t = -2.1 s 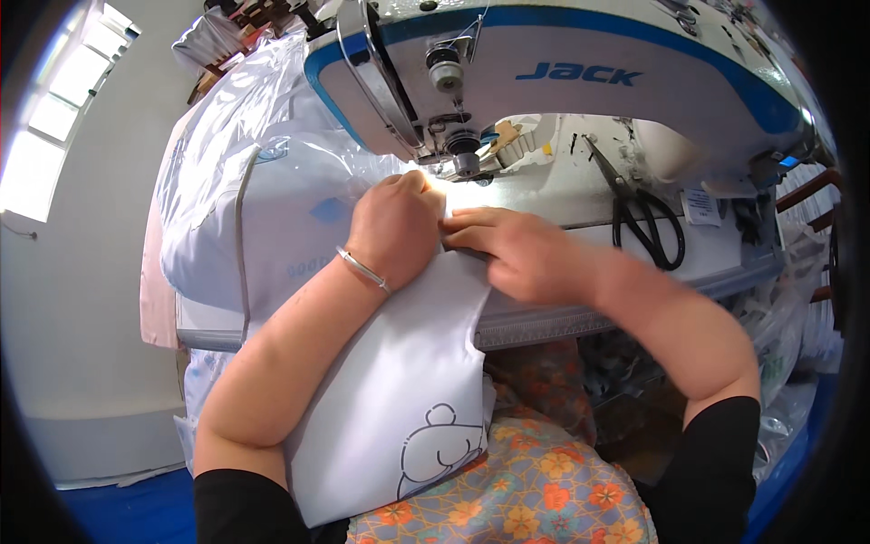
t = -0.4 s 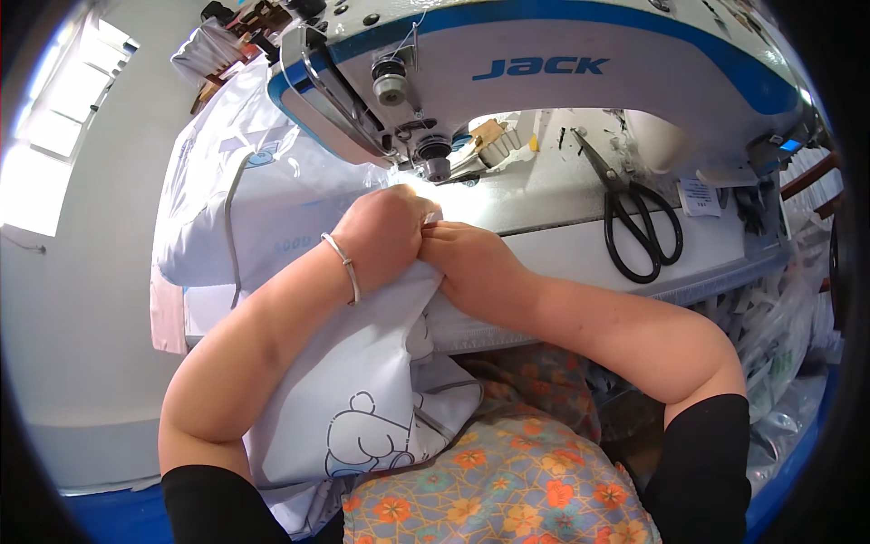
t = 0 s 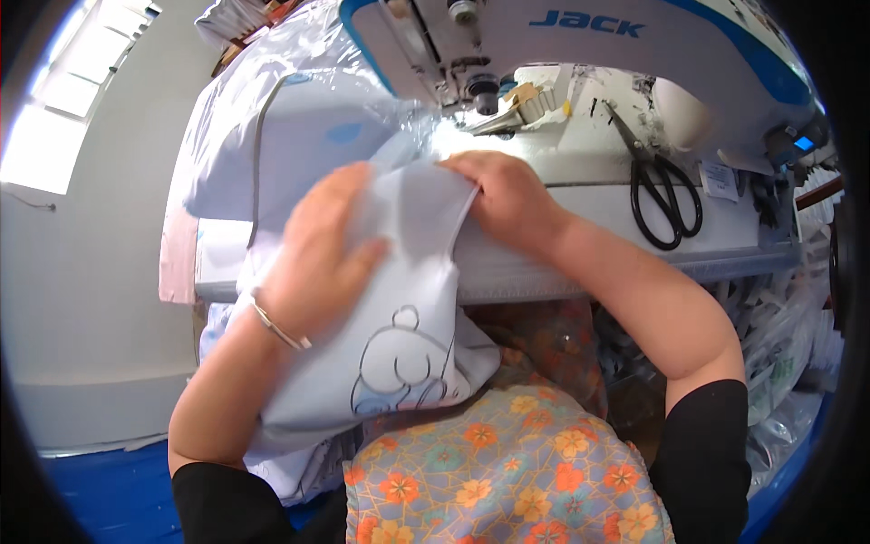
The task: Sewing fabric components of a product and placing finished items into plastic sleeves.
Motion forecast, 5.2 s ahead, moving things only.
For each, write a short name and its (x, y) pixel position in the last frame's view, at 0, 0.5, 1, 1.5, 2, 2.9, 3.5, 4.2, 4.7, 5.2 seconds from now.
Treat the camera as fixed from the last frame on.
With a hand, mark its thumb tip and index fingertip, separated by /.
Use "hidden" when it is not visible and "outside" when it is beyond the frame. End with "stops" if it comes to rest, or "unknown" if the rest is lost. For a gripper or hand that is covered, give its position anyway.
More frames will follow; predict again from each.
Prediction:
pale lavender cartoon-print fabric cover with clear plastic panel: (356, 258) (329, 266) (324, 226) (302, 230) (355, 230) (340, 233) (332, 208) (303, 219) (325, 266) (327, 259)
left hand: (374, 234)/(363, 180) (297, 239)/(278, 216) (241, 181)/(239, 149) (211, 94)/(224, 73) (297, 115)/(291, 72) (368, 243)/(363, 240) (256, 89)/(263, 110) (40, 332)/(46, 341) (222, 243)/(202, 196) (339, 191)/(345, 172)
right hand: (453, 191)/(441, 170) (461, 264)/(462, 219) (439, 305)/(414, 268) (416, 304)/(404, 282) (538, 240)/(509, 206) (437, 209)/(444, 157) (463, 264)/(461, 257) (446, 260)/(446, 251) (471, 240)/(467, 235) (452, 271)/(437, 257)

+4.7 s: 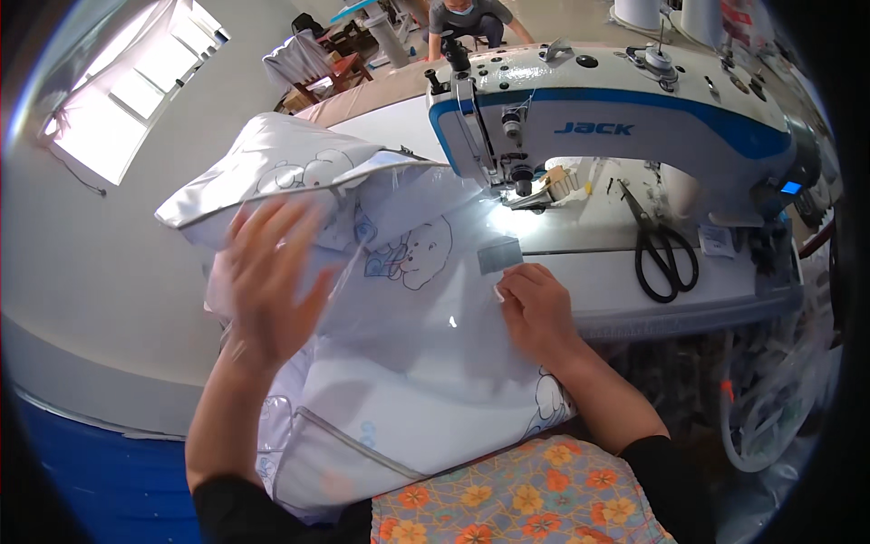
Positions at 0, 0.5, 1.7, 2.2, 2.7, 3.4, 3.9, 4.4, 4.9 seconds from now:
pale lavender cartoon-print fabric cover with clear plastic panel: (387, 306) (386, 302) (386, 292) (402, 285) (404, 275) (402, 277) (403, 263) (402, 287) (398, 281)
left hand: (302, 275)/(293, 234) (400, 246)/(406, 231) (517, 272)/(500, 256) (493, 263)/(495, 262) (499, 268)/(494, 269) (495, 272)/(498, 262) (493, 262)/(495, 254) (499, 261)/(503, 246) (500, 256)/(506, 243)
right hand: (506, 295)/(503, 290) (489, 319)/(478, 307) (515, 330)/(493, 319) (544, 335)/(509, 318) (538, 316)/(512, 302) (519, 304)/(504, 295) (516, 280)/(503, 270) (546, 290)/(531, 273) (531, 288)/(520, 279)

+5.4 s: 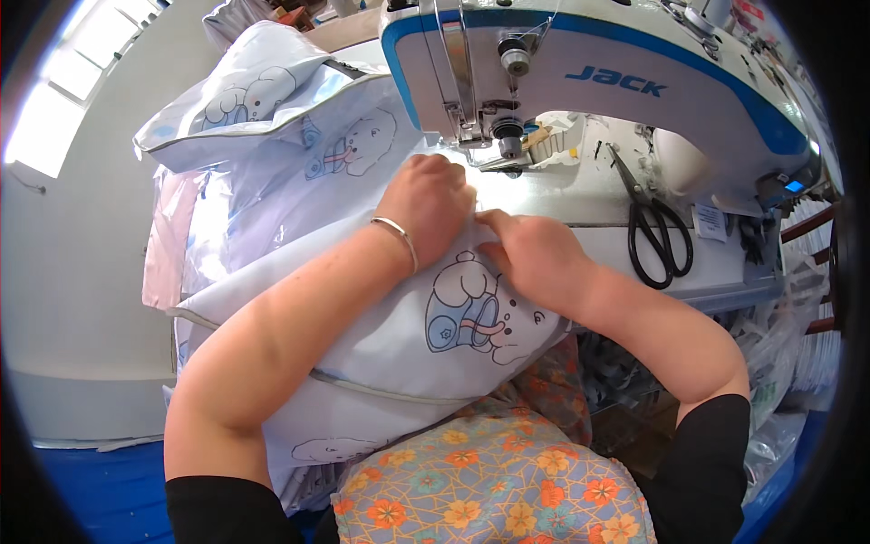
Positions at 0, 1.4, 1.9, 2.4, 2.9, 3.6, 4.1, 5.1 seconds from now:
pale lavender cartoon-print fabric cover with clear plastic panel: (340, 245) (360, 240) (355, 237) (352, 228) (343, 224) (348, 225) (344, 230) (331, 188)
left hand: (468, 208)/(467, 201) (441, 190)/(447, 180) (427, 172)/(437, 153) (441, 184)/(443, 176) (440, 190)/(436, 190) (455, 206)/(460, 204) (450, 212)/(463, 198) (325, 96)/(333, 85)
right hand: (493, 249)/(482, 235) (499, 226)/(480, 210) (491, 211)/(480, 202) (486, 212)/(476, 204) (493, 219)/(481, 207) (487, 218)/(487, 211) (486, 200)/(484, 201) (466, 224)/(440, 204)

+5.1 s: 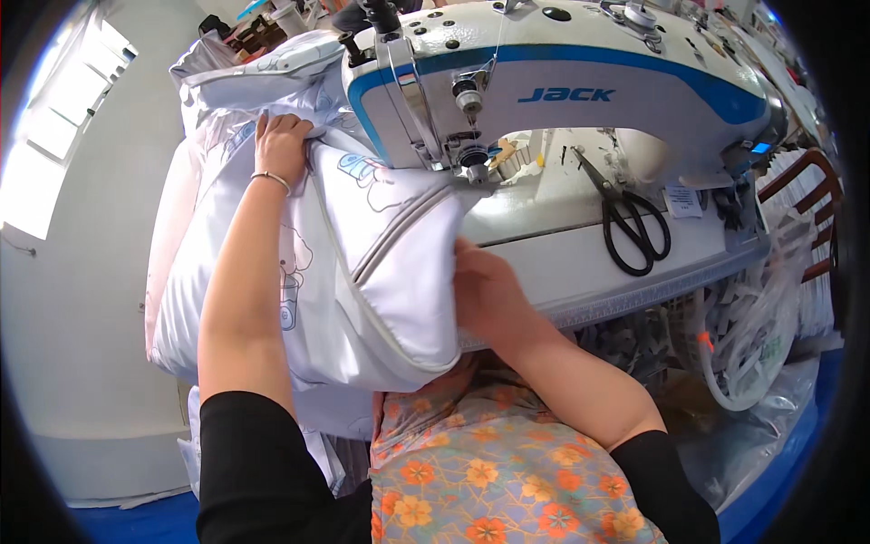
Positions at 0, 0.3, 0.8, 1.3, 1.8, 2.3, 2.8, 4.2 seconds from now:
pale lavender cartoon-print fabric cover with clear plastic panel: (319, 231) (313, 240) (311, 263) (322, 275) (310, 268) (283, 230) (313, 210) (286, 283)
left hand: (299, 141)/(305, 129) (281, 167)/(255, 132) (315, 235)/(313, 200) (293, 200)/(308, 168) (310, 214)/(317, 177) (253, 143)/(242, 126) (270, 157)/(268, 151) (266, 461)/(277, 448)
right hand: (449, 249)/(423, 234) (374, 312)/(345, 303) (395, 317)/(357, 309) (488, 428)/(468, 409) (420, 448)/(407, 435) (366, 317)/(347, 276) (362, 321)/(344, 275) (456, 317)/(435, 325)

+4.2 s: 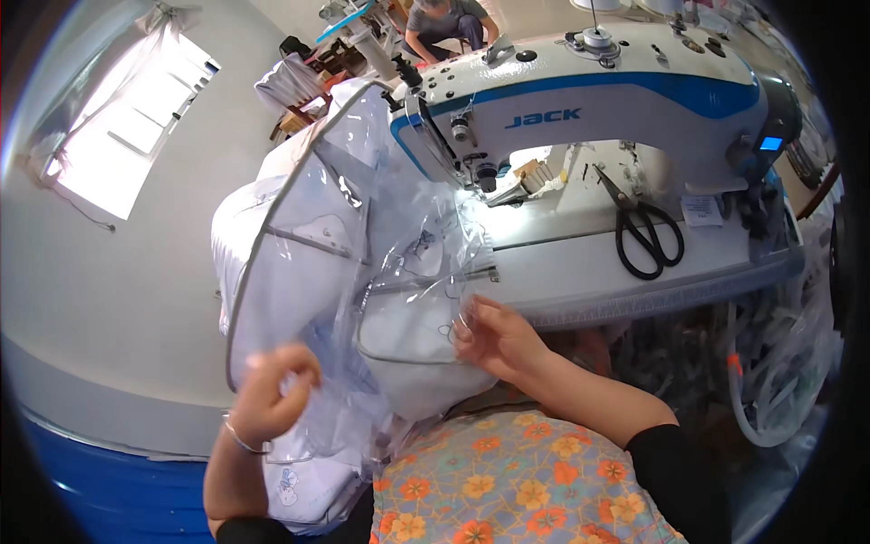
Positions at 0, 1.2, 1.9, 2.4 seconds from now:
pale lavender cartoon-print fabric cover with clear plastic panel: (347, 258) (368, 262) (378, 263) (379, 252)
left hand: (305, 382)/(316, 375) (470, 273)/(469, 268) (494, 267)/(489, 261) (497, 252)/(494, 243)
right hand: (476, 301)/(460, 307) (525, 311)/(504, 298) (531, 307)/(512, 295) (515, 296)/(498, 280)

